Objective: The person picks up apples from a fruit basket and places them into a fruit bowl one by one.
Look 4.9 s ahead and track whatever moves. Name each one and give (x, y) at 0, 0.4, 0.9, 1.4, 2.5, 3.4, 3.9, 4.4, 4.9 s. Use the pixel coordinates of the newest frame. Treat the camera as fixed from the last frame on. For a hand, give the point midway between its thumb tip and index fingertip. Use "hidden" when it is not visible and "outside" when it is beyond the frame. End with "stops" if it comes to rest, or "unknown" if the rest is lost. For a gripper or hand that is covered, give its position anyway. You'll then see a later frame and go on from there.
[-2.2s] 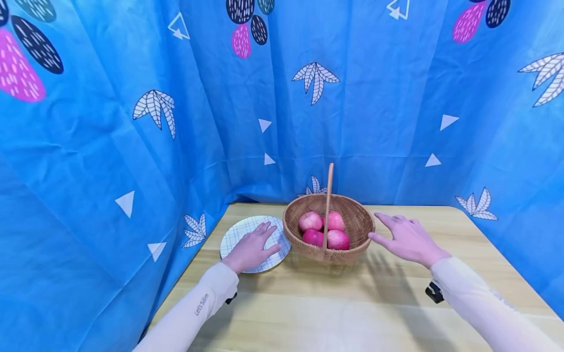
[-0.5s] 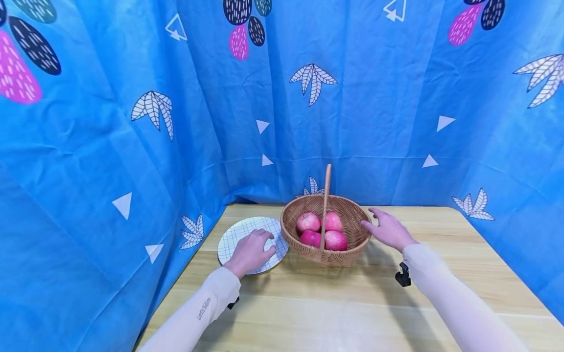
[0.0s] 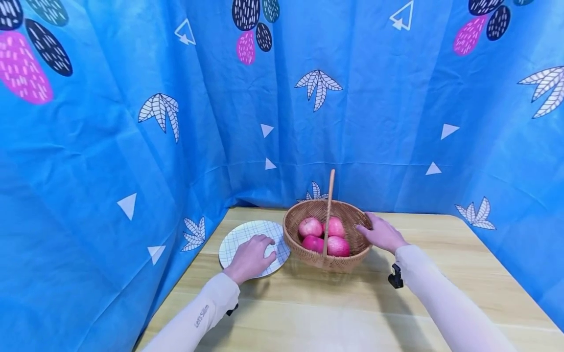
left hand: (271, 249) (270, 249) (273, 240) (280, 224) (305, 208) (311, 206) (311, 206) (312, 213) (311, 221)

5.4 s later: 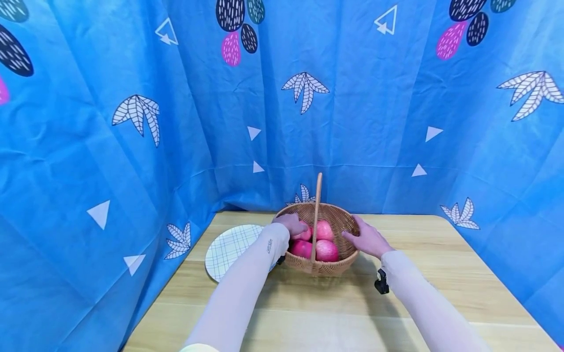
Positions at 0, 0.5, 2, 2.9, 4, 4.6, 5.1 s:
left hand: (299, 228) (297, 230) (297, 241) (295, 235) (298, 228) (295, 226) (296, 222)

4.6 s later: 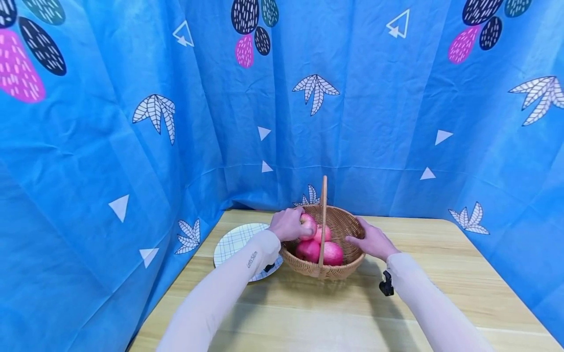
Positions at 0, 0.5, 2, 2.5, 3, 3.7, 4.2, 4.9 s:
pink-red apple: (306, 226) (305, 222) (281, 216) (271, 213) (263, 215) (255, 221) (250, 229) (243, 237)
left hand: (303, 225) (304, 221) (279, 214) (269, 209) (259, 210) (250, 214) (245, 222) (237, 232)

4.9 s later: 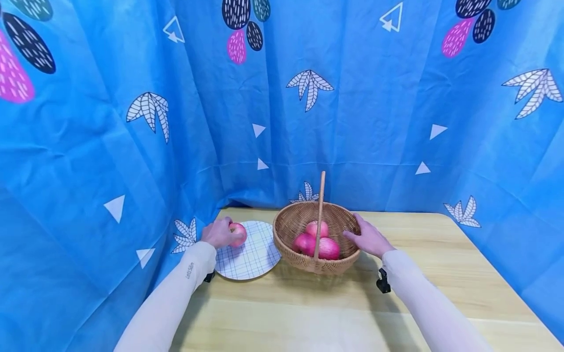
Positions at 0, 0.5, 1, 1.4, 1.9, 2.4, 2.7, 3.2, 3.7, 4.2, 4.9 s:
left hand: (233, 230) (232, 233) (232, 233) (233, 232) (233, 231) (242, 222) (249, 218) (255, 219) (268, 219) (282, 222) (294, 221)

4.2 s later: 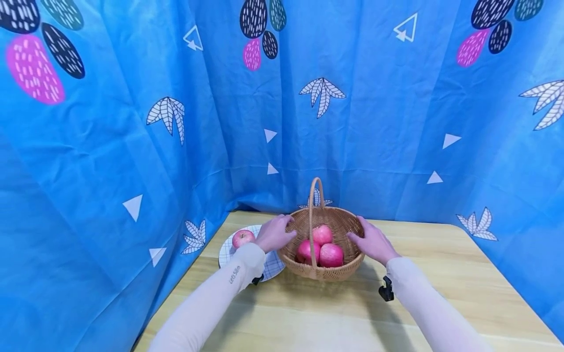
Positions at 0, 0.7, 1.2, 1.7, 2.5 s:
left hand: (291, 227) (303, 226) (304, 224) (309, 223) (310, 228)

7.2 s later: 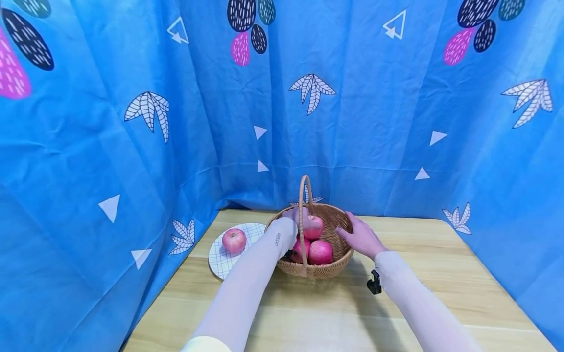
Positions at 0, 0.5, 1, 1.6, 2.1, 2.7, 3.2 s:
pink-red apple: hidden (307, 224) (304, 222) (302, 218) (293, 214) (280, 210) (267, 210)

